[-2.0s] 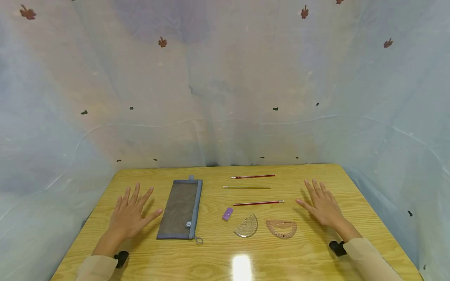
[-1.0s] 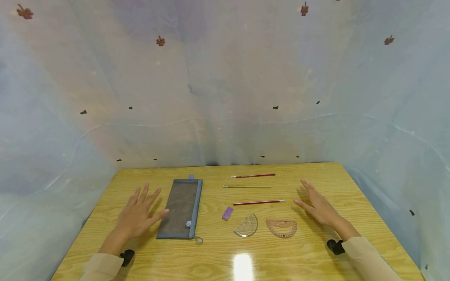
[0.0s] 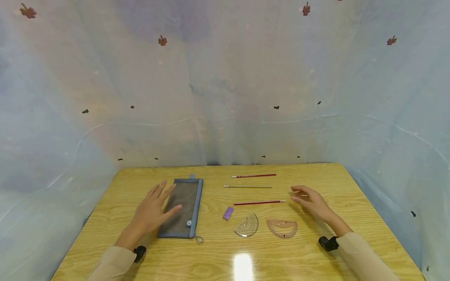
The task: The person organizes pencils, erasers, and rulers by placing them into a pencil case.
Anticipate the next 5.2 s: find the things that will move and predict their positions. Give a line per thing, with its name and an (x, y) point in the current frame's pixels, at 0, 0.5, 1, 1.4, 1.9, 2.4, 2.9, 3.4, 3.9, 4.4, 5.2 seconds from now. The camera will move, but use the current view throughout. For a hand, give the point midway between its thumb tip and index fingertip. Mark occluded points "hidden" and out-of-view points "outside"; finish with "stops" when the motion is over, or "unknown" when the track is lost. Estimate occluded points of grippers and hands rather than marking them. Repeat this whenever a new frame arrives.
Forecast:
left hand: (173, 197) (181, 196) (185, 196) (191, 195) (197, 197) (196, 200) (197, 202) (197, 203) stops
right hand: (291, 194) (287, 195) (283, 195) (280, 195) (280, 195) (276, 195) (274, 197) (273, 199) stops

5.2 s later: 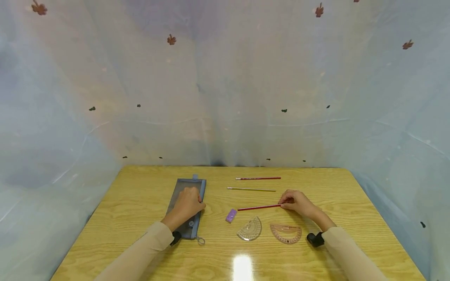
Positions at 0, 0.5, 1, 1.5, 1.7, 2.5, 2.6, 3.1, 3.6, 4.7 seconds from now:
red pencil: (262, 207) (263, 205) (263, 205) (263, 205) (264, 205) (264, 203) (264, 203) (261, 200) (257, 197) (247, 194)
right hand: (277, 205) (278, 204) (279, 204) (279, 204) (279, 205) (279, 204) (279, 204) (277, 201) (273, 198) (262, 194)

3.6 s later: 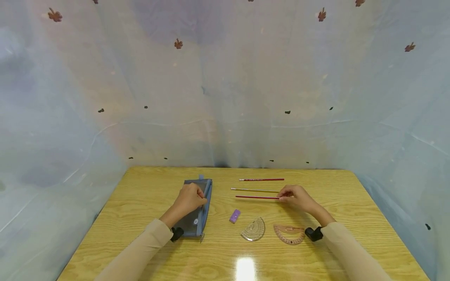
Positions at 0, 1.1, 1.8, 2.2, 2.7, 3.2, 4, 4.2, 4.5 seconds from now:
red pencil: (260, 197) (250, 194) (240, 192) (236, 191) (228, 191) (222, 189) (216, 188) stops
right hand: (276, 198) (265, 194) (255, 193) (251, 193) (242, 192) (236, 191) (227, 190) stops

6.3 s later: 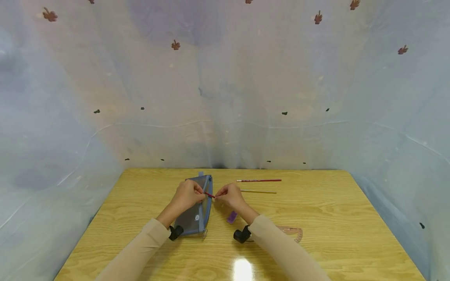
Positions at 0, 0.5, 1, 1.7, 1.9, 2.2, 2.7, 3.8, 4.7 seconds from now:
red pencil: (207, 194) (205, 196) (204, 200) (202, 203) stops
right hand: (213, 199) (208, 201) (205, 203) (201, 203) (201, 203) (203, 201) (208, 200) (226, 195) (239, 192)

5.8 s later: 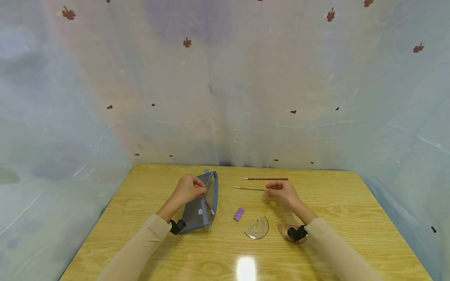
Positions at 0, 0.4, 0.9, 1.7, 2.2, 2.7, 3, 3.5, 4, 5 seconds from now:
right hand: (264, 189) (268, 189) (273, 186) (273, 186) (271, 189) stops

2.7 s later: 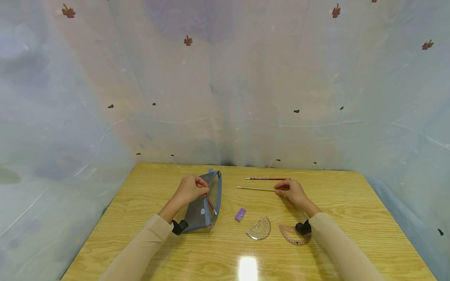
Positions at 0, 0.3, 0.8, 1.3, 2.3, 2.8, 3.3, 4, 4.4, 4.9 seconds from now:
yellow pencil: (260, 190) (259, 190) (260, 190) (261, 189) (260, 189) (259, 189) (258, 190) (255, 190) (250, 188) (243, 188)
right hand: (273, 190) (273, 191) (273, 191) (274, 191) (274, 192) (274, 191) (274, 192) (271, 192) (267, 191) (260, 190)

